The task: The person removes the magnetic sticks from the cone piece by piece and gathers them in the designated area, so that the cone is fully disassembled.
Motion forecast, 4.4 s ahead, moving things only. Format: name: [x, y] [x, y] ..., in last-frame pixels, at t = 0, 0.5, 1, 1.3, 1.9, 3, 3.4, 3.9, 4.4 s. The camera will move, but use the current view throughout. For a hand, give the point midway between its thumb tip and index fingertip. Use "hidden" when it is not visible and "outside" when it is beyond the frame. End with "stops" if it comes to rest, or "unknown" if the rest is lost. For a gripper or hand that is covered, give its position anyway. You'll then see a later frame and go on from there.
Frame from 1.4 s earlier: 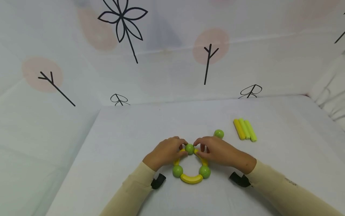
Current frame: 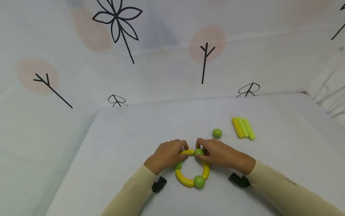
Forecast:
curved yellow magnetic stick: [185, 153] [186, 152] [183, 151] [182, 149] [182, 149] [182, 149] [181, 148] [182, 145] [181, 145]
curved yellow magnetic stick: [183, 180] [183, 180] [181, 179] [180, 177] [180, 177] [179, 177] [178, 176] [173, 172] [172, 171]
curved yellow magnetic stick: [206, 170] [207, 172] [207, 172] [207, 172] [207, 172] [207, 172] [206, 172] [200, 176] [200, 175]
green magnetic ball: [178, 165] [178, 165] [177, 164] [176, 163] [176, 162] [176, 163] [176, 160] [175, 157] [174, 154]
green magnetic ball: [199, 182] [199, 183] [197, 182] [195, 181] [195, 180] [195, 180] [194, 180] [185, 179] [185, 178]
left hand: [193, 154] [192, 155] [190, 152] [188, 151] [188, 151] [188, 150] [186, 150] [186, 145] [182, 151]
right hand: [202, 155] [203, 156] [205, 156] [206, 156] [205, 156] [206, 157] [208, 157] [206, 161] [205, 161]

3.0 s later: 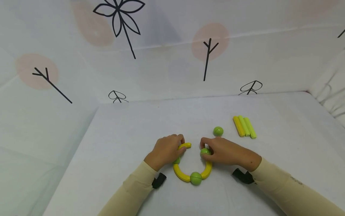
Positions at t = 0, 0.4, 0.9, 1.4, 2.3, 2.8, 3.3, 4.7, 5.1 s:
curved yellow magnetic stick: [183, 146] [182, 146] [183, 142] [182, 143] [200, 146] [201, 143] [226, 124] [258, 123] [257, 124]
curved yellow magnetic stick: [180, 175] [179, 173] [174, 170] [173, 169] [180, 164] stops
curved yellow magnetic stick: [208, 170] [207, 171] [201, 174] [201, 173] [201, 182] stops
green magnetic ball: [205, 153] [205, 154] [204, 157] [203, 157] [213, 171] stops
green magnetic ball: [177, 160] [176, 158] [176, 154] [175, 151] [187, 148] stops
green magnetic ball: [196, 178] [195, 178] [186, 177] stops
left hand: [189, 148] [187, 148] [187, 143] [183, 149] [195, 151] stops
right hand: [207, 155] [209, 155] [207, 159] [206, 159] [207, 149] [209, 145] [234, 127] [266, 126] [264, 127]

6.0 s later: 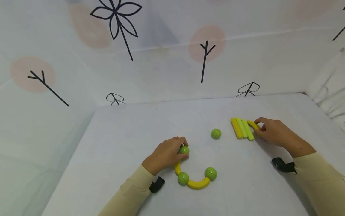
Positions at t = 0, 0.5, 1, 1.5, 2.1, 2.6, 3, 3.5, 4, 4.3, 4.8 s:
curved yellow magnetic stick: [254, 125] [263, 125] stops
curved yellow magnetic stick: [177, 167] [177, 167] [177, 167] [178, 164] [181, 159] stops
green magnetic ball: [211, 174] [211, 174] [211, 174] [211, 174] [210, 182] stops
green magnetic ball: [184, 151] [185, 151] [185, 151] [185, 152] [192, 152] [193, 151] [195, 148] [206, 126] [211, 124] stops
left hand: [193, 153] [193, 153] [193, 153] [185, 162] [190, 159] stops
right hand: [262, 129] [272, 128] [261, 122] [207, 142] [195, 153] [196, 154] [197, 150] [208, 127] [216, 124] stops

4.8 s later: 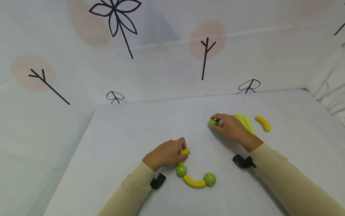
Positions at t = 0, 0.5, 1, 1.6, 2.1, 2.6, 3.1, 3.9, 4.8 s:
curved yellow magnetic stick: [183, 156] [183, 156] [183, 156] [185, 153] [184, 154] [187, 153] [188, 152] [190, 151] [193, 146]
curved yellow magnetic stick: [195, 184] [195, 184] [195, 184] [193, 181] [194, 182] [193, 183] [193, 182] [192, 181] [191, 174]
green magnetic ball: [181, 170] [181, 170] [181, 170] [182, 168] [181, 169] [183, 168] [183, 167] [184, 165] [186, 158]
right hand: [217, 124] [217, 123] [218, 121] [207, 127] [200, 141] [199, 146] [198, 149] [199, 150] [202, 147]

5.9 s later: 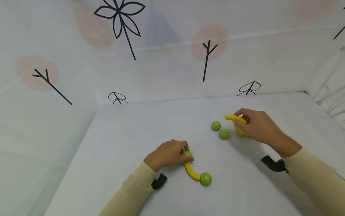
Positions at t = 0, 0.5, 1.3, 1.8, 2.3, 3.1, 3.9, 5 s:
curved yellow magnetic stick: [237, 118] [277, 116] [274, 120] [272, 123] stops
curved yellow magnetic stick: [191, 173] [192, 172] [192, 172] [192, 172] [192, 168] [193, 164] stops
green magnetic ball: [206, 179] [206, 178] [206, 178] [205, 180] [200, 180] [198, 178] stops
green magnetic ball: [188, 156] [188, 156] [188, 154] [191, 155] [195, 152] [199, 149] [202, 145] [198, 132]
left hand: [195, 158] [195, 158] [196, 156] [199, 158] [202, 152] [199, 159] stops
right hand: [241, 120] [286, 119] [260, 119] [210, 141] [203, 153] [204, 151] [204, 147] [202, 134]

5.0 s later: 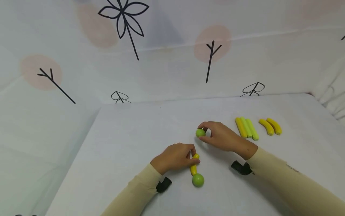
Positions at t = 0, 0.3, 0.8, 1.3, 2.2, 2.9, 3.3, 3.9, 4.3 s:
curved yellow magnetic stick: [194, 165] [195, 164] [195, 164] [195, 164] [195, 165] [195, 164] [198, 164] [204, 162] [205, 160]
left hand: [201, 162] [201, 161] [201, 160] [202, 160] [202, 160] [202, 161] [206, 164] [208, 166] [208, 170]
right hand: [204, 135] [204, 136] [204, 135] [204, 135] [220, 130] [212, 159] [211, 161] [214, 161] [217, 157]

